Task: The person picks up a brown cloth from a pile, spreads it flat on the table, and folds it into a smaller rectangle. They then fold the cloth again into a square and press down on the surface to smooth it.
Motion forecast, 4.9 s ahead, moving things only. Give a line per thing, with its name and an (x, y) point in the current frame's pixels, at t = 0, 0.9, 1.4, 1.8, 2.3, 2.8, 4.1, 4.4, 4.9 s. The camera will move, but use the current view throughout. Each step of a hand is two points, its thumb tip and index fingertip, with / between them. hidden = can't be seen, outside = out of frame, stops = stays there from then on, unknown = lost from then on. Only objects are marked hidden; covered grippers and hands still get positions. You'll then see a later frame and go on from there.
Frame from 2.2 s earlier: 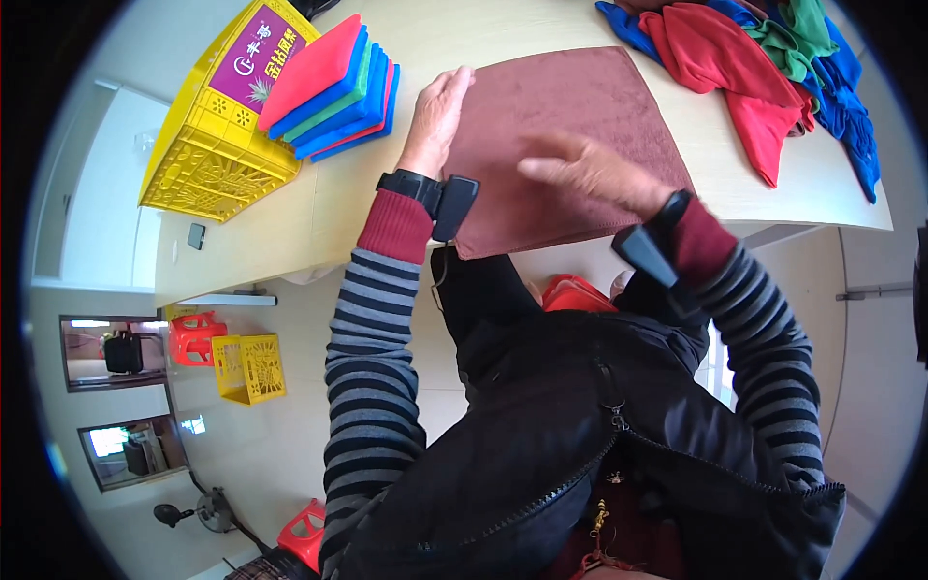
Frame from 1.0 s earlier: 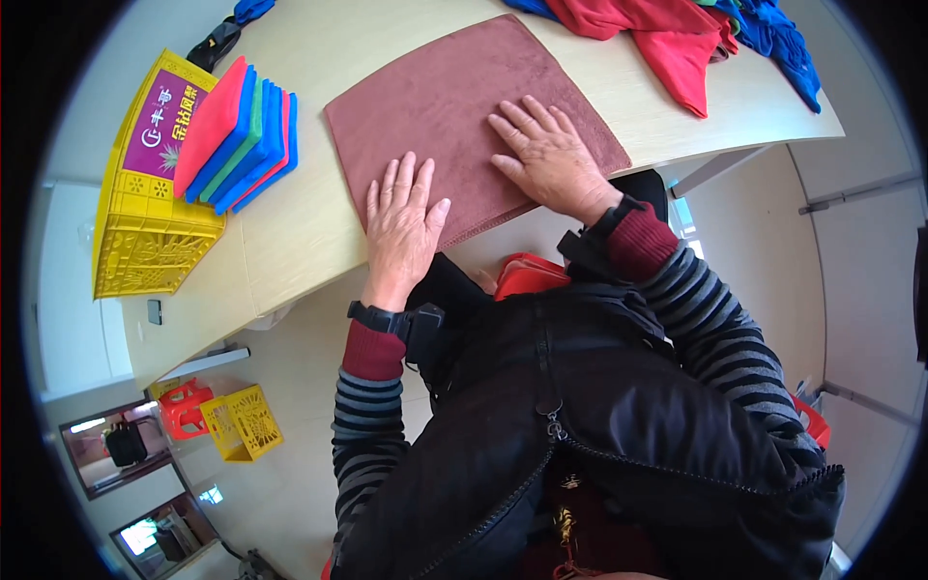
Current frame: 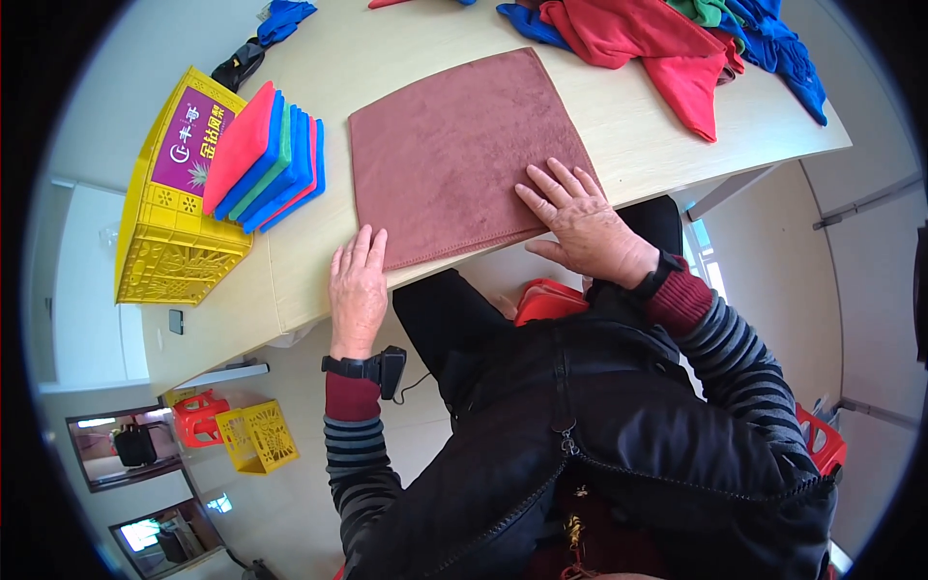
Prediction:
left hand: (373, 268)/(381, 231) (406, 190)/(396, 156) (439, 115)/(428, 91) (381, 124)/(364, 110) (418, 171)/(403, 135) (432, 235)/(410, 200) (429, 237)/(396, 207) (435, 263)/(401, 223) (382, 289)/(382, 262)
right hand: (531, 240)/(523, 183) (516, 218)/(487, 183) (438, 115)/(438, 87) (491, 87)/(496, 59) (484, 150)/(487, 107) (518, 207)/(514, 163) (559, 199)/(551, 154) (581, 225)/(548, 177) (598, 218)/(561, 185)

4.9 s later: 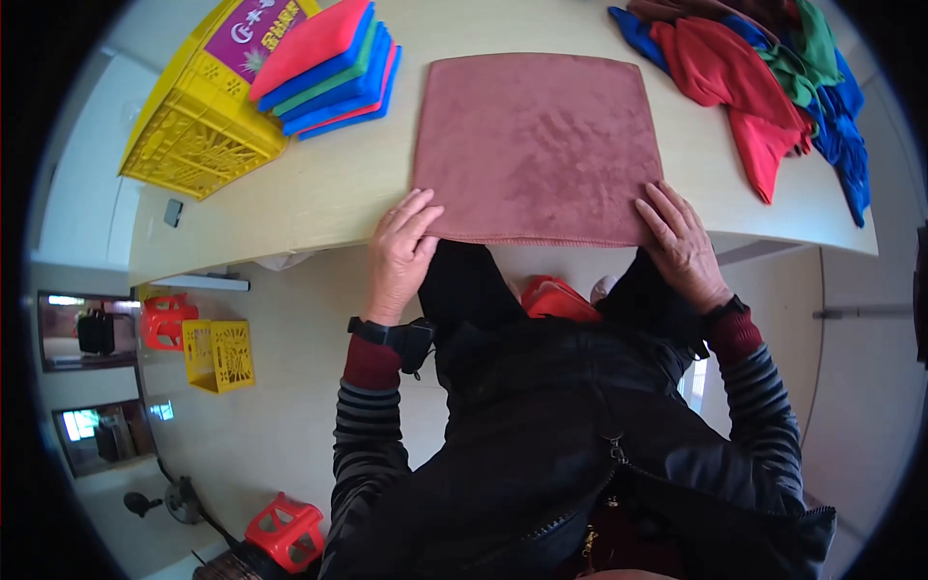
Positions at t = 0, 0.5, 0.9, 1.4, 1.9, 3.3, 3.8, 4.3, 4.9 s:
left hand: (427, 239)/(440, 210) (410, 225)/(419, 212) (427, 97)/(424, 99) (427, 118)/(413, 102) (428, 157)/(407, 131) (428, 169)/(412, 145) (426, 168)/(411, 144) (426, 175)/(410, 151) (426, 176)/(411, 153)
right hand: (660, 242)/(642, 199) (668, 227)/(654, 204) (642, 101)/(633, 101) (655, 125)/(653, 121) (653, 163)/(654, 136) (654, 170)/(645, 150) (656, 178)/(644, 160) stops

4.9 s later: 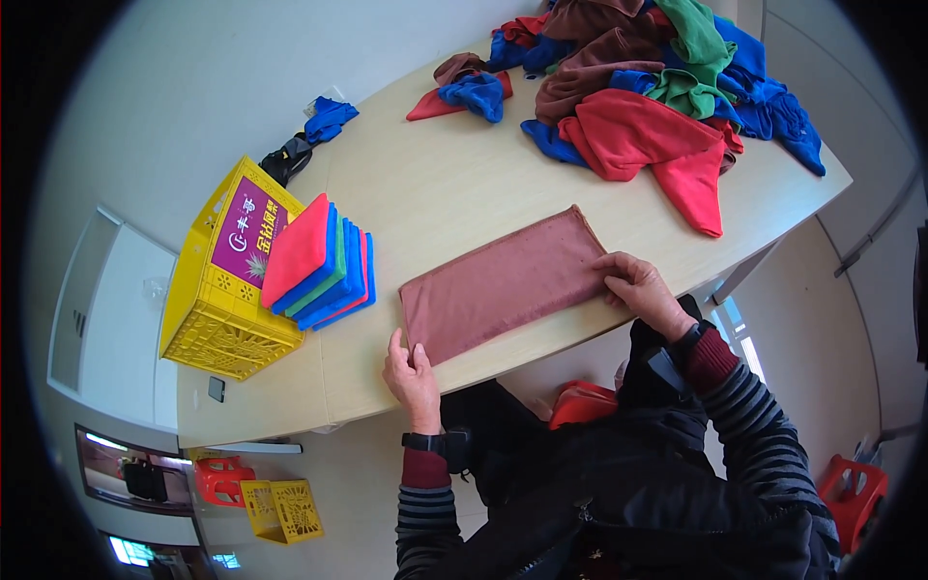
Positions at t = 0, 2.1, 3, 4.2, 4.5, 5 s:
left hand: (420, 348)/(401, 332) (415, 348)/(397, 332) (425, 338)/(403, 327) (419, 349)/(401, 334) (417, 349)/(395, 334) (527, 333)/(528, 308)
right hand: (607, 280)/(593, 269) (599, 275)/(587, 266) (622, 261)/(610, 249) (616, 285)/(607, 269) (619, 290)/(606, 271) (611, 292)/(601, 274)

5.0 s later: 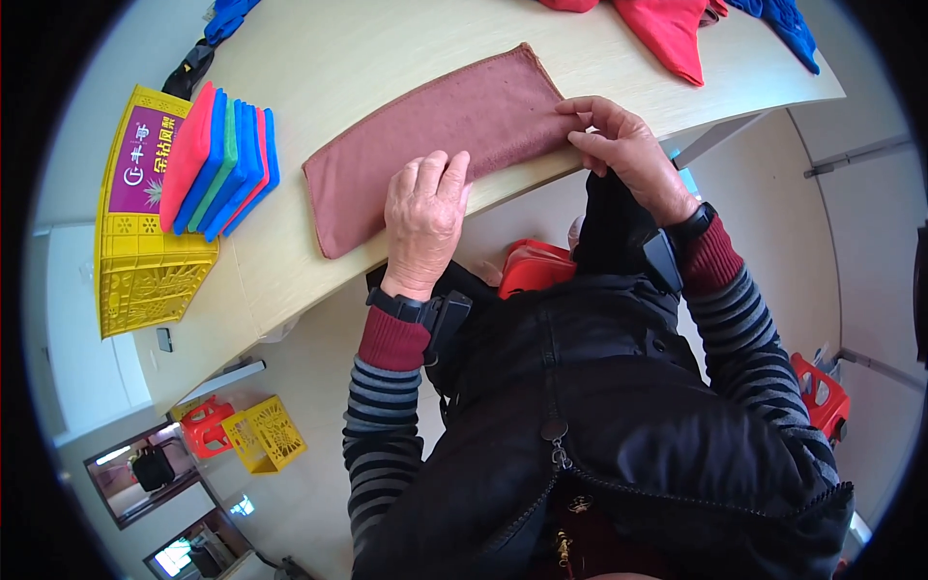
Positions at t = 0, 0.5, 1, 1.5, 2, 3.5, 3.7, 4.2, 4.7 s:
brown cloth: (435, 138) (440, 135) (442, 139) (444, 141) (446, 142) (450, 151) stops
left hand: (464, 187)/(462, 155) (489, 172)/(502, 153) (500, 173)/(507, 162) (521, 169)/(526, 153) (477, 194)/(480, 173) (446, 249)/(427, 202) (422, 255)/(392, 216) (432, 182)/(412, 144) unknown
right hand: (572, 134)/(557, 112) (574, 147)/(558, 124) (586, 161)/(573, 137) (595, 150)/(584, 134) (565, 171)/(546, 151) (533, 210)/(502, 161) (551, 178)/(531, 131) (432, 185)/(427, 135) (508, 104)/(513, 59)

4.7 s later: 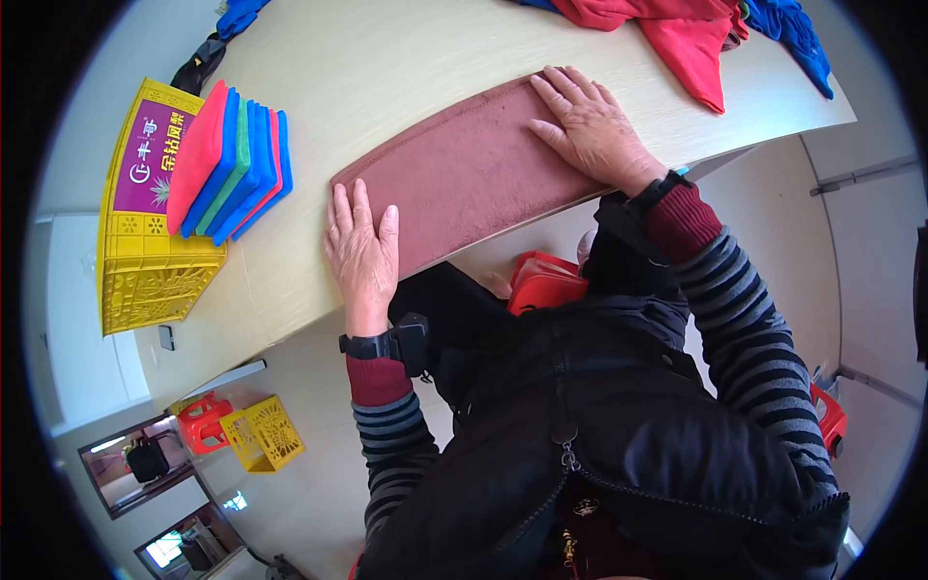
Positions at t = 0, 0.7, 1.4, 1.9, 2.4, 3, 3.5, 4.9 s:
right hand: (531, 121)/(536, 74) (480, 182)/(477, 124) (544, 136)/(565, 84) (559, 143)/(578, 89) (462, 199)/(465, 139) (552, 149)/(552, 99) (569, 122)/(561, 82) (545, 127)/(538, 84)

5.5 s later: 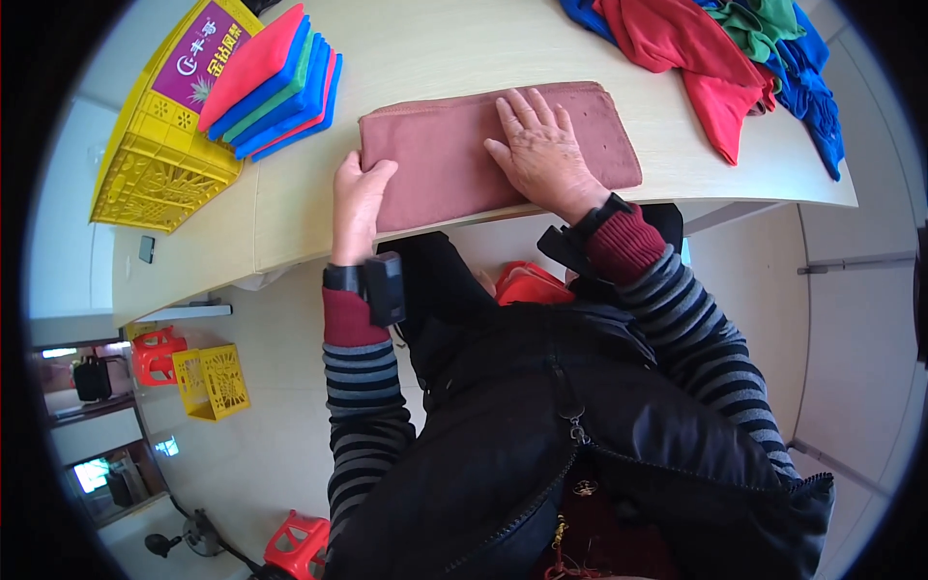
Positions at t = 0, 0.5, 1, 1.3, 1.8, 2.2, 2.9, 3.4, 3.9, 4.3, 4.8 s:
brown cloth: (493, 151) (486, 155) (508, 134) (535, 135) stops
left hand: (392, 163)/(383, 153) (359, 143)/(366, 129) (496, 72)/(493, 63) (563, 103)/(558, 99) (520, 99)/(512, 91) (521, 148)/(508, 107) (515, 164)/(504, 117) (499, 115)/(487, 85) (503, 133)/(486, 95) unknown

